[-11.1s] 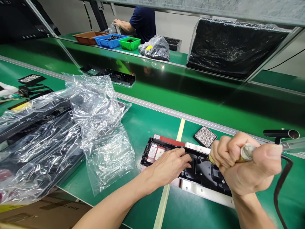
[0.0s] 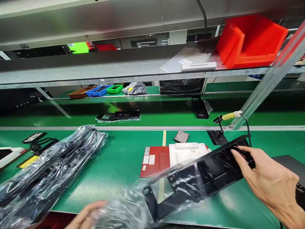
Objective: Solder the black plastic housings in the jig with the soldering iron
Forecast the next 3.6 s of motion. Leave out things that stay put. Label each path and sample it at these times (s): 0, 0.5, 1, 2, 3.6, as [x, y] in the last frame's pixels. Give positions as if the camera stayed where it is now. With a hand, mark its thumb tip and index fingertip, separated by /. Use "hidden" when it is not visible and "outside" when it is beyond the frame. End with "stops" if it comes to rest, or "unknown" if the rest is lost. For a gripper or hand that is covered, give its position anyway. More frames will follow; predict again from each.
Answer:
black plastic housing: [200, 178] [180, 159] [173, 164] [175, 161] [178, 155]
right hand: [235, 152]/[240, 145] [210, 150]/[214, 155] [203, 155]/[206, 160] [209, 160]/[206, 157] [195, 168]/[192, 166]

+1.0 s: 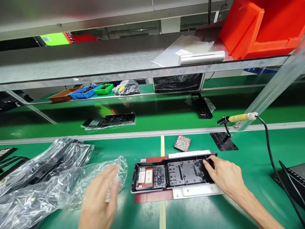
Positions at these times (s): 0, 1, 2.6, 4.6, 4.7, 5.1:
yellow-handled soldering iron: [237, 118] [237, 118] [237, 118] hidden [270, 135] [229, 155]
left hand: [122, 188]/[125, 172] [175, 142]/[177, 145] [198, 176]/[194, 182] [187, 185]/[196, 180] [188, 183]/[197, 179] [174, 169]/[181, 164]
right hand: [206, 160]/[209, 164] [214, 167]/[211, 163] [200, 180]/[197, 180] unknown

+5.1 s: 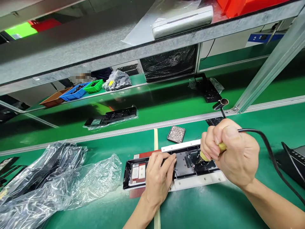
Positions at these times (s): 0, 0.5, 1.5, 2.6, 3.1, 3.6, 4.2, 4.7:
yellow-handled soldering iron: [211, 152] [205, 155] stops
left hand: [171, 160]/[177, 155] [170, 159]/[175, 154] [177, 132]/[178, 135] [195, 152]/[197, 155] [194, 154]/[198, 154] [191, 154]/[197, 152] [177, 132]/[179, 135] [179, 132]/[180, 137]
right hand: [224, 122]/[223, 146] [209, 131]/[210, 151] [219, 135]/[215, 153] [217, 133]/[215, 146] [216, 134]/[214, 148] [216, 135]/[214, 149] [215, 137]/[212, 151] [214, 136]/[213, 151]

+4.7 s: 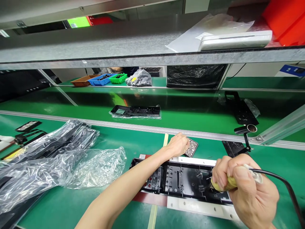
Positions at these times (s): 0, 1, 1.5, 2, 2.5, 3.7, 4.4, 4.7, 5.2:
left hand: [186, 144]/[187, 150] [180, 185]/[184, 186] [176, 188]/[183, 183] [180, 188]/[184, 186] [178, 183]/[180, 188] [184, 147]/[186, 148] [184, 141]/[184, 146] [178, 155]/[179, 158] [180, 170]/[181, 172]
right hand: [235, 163]/[229, 179] [227, 162]/[225, 178] [227, 163]/[225, 179] [227, 164]/[225, 179] [227, 164]/[224, 182] [232, 165]/[226, 179] [233, 164]/[229, 179] [228, 165]/[226, 179] [225, 165]/[224, 181]

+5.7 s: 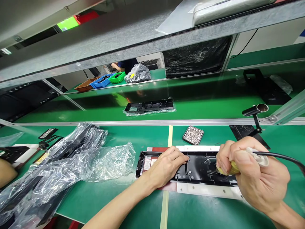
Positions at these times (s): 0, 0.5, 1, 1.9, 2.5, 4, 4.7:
yellow-handled soldering iron: [231, 166] [232, 166] [232, 167] [214, 153] [209, 149] [213, 152] [210, 151]
left hand: [184, 163]/[190, 160] [178, 166]/[189, 163] [176, 173]/[190, 170] unknown
right hand: [234, 151]/[232, 165] [237, 151]/[234, 167] [235, 151]/[233, 166] [216, 142]/[199, 126] [203, 139]/[190, 138] [202, 139]/[193, 145] [202, 139]/[193, 146]

